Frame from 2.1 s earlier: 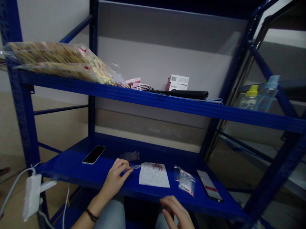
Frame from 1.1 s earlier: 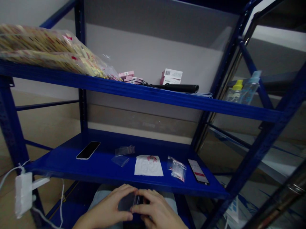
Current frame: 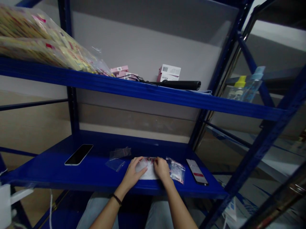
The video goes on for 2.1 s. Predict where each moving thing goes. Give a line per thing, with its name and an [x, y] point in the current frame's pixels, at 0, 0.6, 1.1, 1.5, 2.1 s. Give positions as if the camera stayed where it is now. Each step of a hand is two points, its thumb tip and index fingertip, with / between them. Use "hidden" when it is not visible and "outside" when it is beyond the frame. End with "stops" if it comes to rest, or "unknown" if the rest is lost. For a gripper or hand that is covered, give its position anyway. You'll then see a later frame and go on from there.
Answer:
small clear zip bag: [142, 166] [140, 166] [140, 164] [138, 164] [132, 164]
left hand: [145, 168]/[144, 158] [144, 168]/[143, 159] [144, 167]/[142, 158] [141, 166]/[141, 158] [135, 162]/[137, 158]
right hand: [157, 161]/[155, 162] [154, 160]/[154, 160] [153, 155]/[150, 155] [156, 156]/[153, 155] [157, 157]/[155, 158]

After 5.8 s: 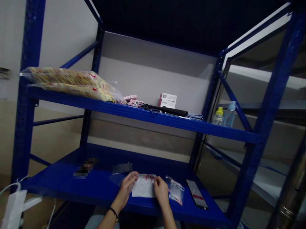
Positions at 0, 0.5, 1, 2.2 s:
right hand: [156, 179]/[153, 182] [153, 178]/[152, 178] [153, 177]/[151, 177] [150, 175]/[151, 172]

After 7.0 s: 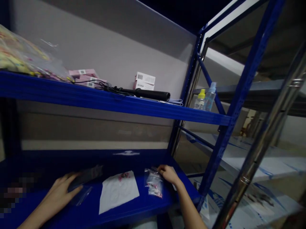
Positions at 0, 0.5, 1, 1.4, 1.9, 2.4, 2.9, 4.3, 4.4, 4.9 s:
small clear zip bag: hidden [95, 171] [93, 171] outside outside [109, 187] stops
left hand: [82, 184]/[83, 175] [94, 183]/[97, 164] [94, 178]/[96, 165] outside/[108, 217] outside/[109, 223] [114, 192]/[116, 179] [113, 191]/[113, 176] stops
right hand: [162, 170]/[158, 171] [163, 202]/[160, 193] [152, 201]/[149, 196] outside outside [131, 175]/[129, 178] [129, 176]/[127, 179] [132, 165]/[128, 166] [134, 170]/[131, 170] [131, 173]/[129, 176]

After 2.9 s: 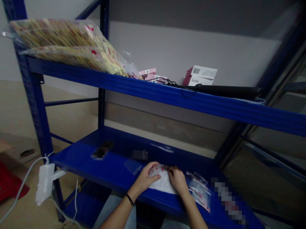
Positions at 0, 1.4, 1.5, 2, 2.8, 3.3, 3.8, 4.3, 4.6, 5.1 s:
left hand: [160, 177]/[159, 164] [160, 175]/[159, 166] [160, 175]/[159, 166] [160, 175]/[160, 166] [159, 173]/[160, 165] [157, 169]/[159, 165] [153, 165]/[159, 167] [153, 166]/[157, 171] [153, 167]/[159, 169] [153, 166]/[159, 168]
right hand: [171, 170]/[168, 171] [175, 161]/[171, 160] [176, 167]/[172, 165] [172, 168]/[171, 170] [174, 162]/[170, 161] [174, 168]/[170, 167] [163, 160]/[161, 159] [157, 165]/[155, 168] [164, 160]/[160, 159] [170, 167]/[170, 168]

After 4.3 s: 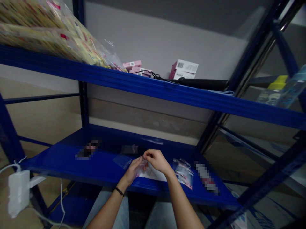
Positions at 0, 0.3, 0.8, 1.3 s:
right hand: [146, 157]/[144, 160] [153, 151]/[149, 151] [159, 157]/[159, 158] [156, 152]/[155, 154]

